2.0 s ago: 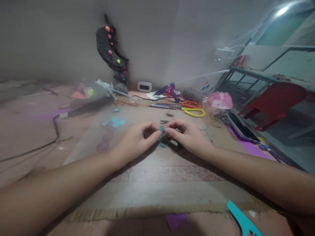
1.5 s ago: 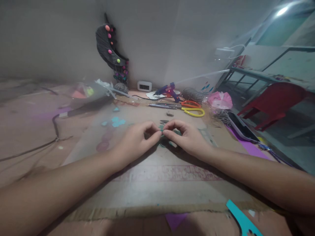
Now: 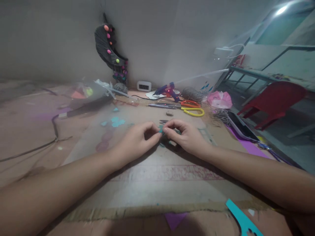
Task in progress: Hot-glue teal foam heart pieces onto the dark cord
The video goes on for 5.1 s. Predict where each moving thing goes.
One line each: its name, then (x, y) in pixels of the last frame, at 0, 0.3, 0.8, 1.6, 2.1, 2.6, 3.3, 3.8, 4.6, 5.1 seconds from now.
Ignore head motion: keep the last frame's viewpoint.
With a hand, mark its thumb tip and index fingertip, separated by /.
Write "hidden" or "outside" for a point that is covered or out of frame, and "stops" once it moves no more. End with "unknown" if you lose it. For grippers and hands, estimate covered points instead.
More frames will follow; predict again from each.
left hand: (160, 134)/(158, 138) (159, 132)/(157, 136) (160, 133)/(159, 138) (160, 130)/(157, 137) (162, 133)/(159, 137) (158, 127)/(156, 133) (160, 133)/(161, 137) (161, 132)/(160, 137) stops

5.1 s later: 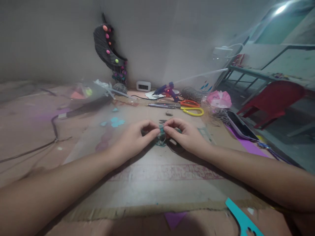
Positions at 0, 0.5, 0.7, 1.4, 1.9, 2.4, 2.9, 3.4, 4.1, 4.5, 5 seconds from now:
pink thread snips: (163, 121) (163, 121) (163, 121) (163, 121) (168, 123) (173, 112) (170, 121) (167, 125) stops
right hand: (164, 128)/(164, 131) (163, 129)/(163, 132) (163, 130)/(163, 133) (163, 129)/(163, 133) (172, 123)/(171, 119) (177, 115)/(170, 112) (171, 124)/(164, 116) (170, 126)/(162, 120) stops

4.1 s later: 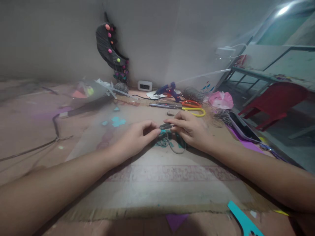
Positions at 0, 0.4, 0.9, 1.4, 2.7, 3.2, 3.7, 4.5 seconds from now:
pink thread snips: (169, 127) (170, 126) (169, 126) (172, 117) (166, 119) stops
right hand: (172, 126)/(163, 122) (174, 125)/(164, 122) (173, 126)/(164, 123) (175, 120)/(166, 111) (168, 126)/(164, 130) (165, 131)/(165, 135) (165, 131)/(164, 135) (166, 129)/(167, 133)

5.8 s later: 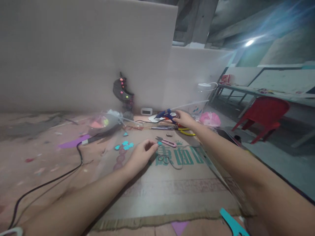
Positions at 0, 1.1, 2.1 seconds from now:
dark cord: (173, 165) (172, 165) (168, 160)
blue hot glue gun: (167, 115) (183, 135) (181, 147)
right hand: (173, 119)/(173, 112) (179, 142)/(174, 142) (175, 151)/(175, 151)

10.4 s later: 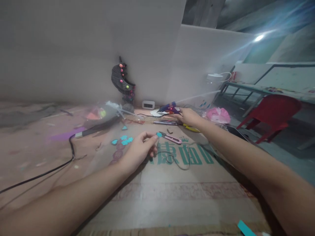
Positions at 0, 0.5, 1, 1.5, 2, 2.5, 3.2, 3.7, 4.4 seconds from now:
teal foam heart: (159, 134) (160, 135) (160, 138) (161, 138) (162, 138) (162, 138) (163, 139) (164, 141) (165, 144)
left hand: (159, 136)/(156, 139) (158, 137)/(156, 140) (161, 139)/(159, 136) (162, 139)/(158, 141) (164, 140)/(159, 141) (165, 141)/(161, 143) (165, 141)/(164, 145) (165, 141)/(163, 148) (167, 144)/(165, 149)
right hand: (173, 115)/(176, 113) (158, 148)/(164, 143) (164, 143)/(165, 142) (165, 139)/(167, 142) (163, 141)/(164, 143) (163, 141)/(165, 142) (162, 142)/(164, 146) (165, 140)/(165, 144) (167, 139)/(166, 141)

